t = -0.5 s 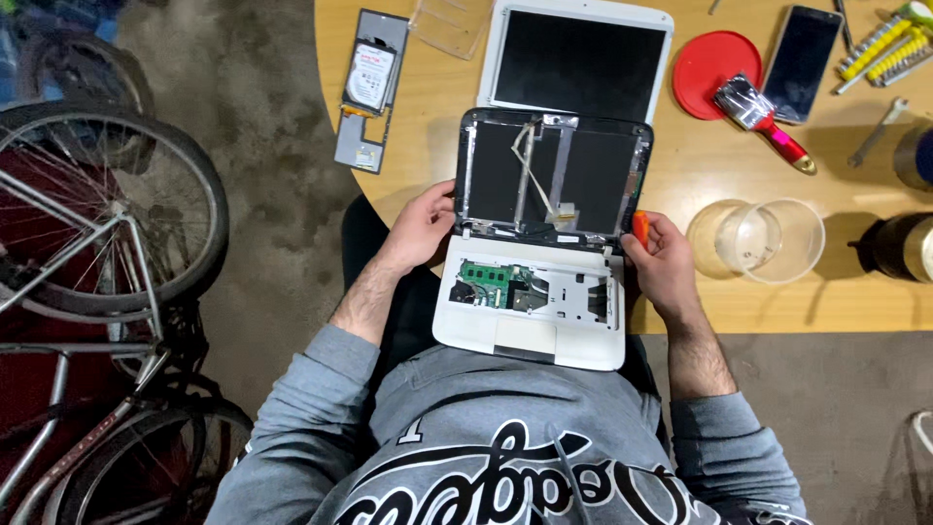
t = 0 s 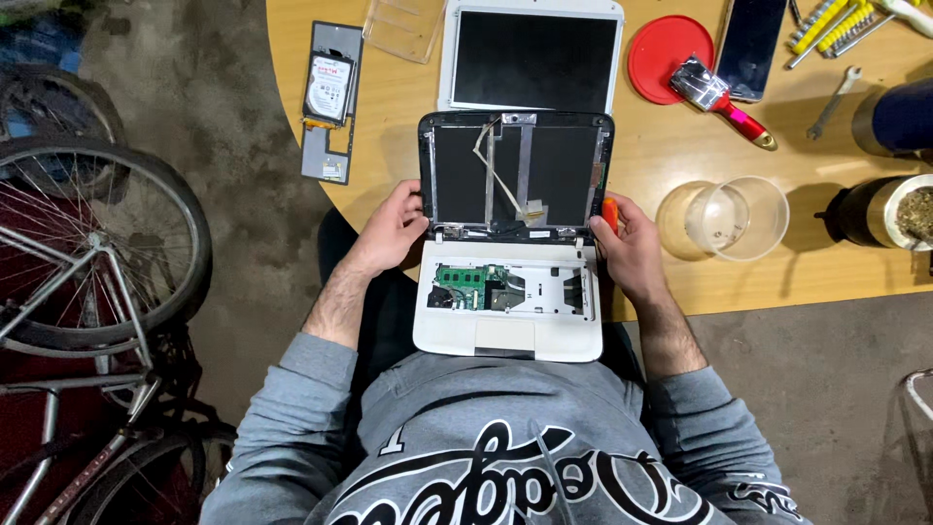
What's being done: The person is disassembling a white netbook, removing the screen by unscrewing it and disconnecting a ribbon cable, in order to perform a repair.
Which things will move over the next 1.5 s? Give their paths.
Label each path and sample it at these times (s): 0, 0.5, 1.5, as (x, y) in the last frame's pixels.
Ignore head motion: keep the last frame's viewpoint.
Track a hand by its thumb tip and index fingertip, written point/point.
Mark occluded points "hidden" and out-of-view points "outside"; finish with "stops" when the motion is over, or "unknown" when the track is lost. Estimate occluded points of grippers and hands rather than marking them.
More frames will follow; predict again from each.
white netbook with black lid: (512, 236) (511, 262) (506, 291)
orange-handled screwdriver: (609, 214) (618, 232) (652, 296)
left hand: (423, 223)/(433, 185) (426, 228)/(428, 211) (415, 279)/(420, 291)
right hand: (594, 215)/(598, 187) (596, 237)/(604, 215) (625, 302)/(620, 293)

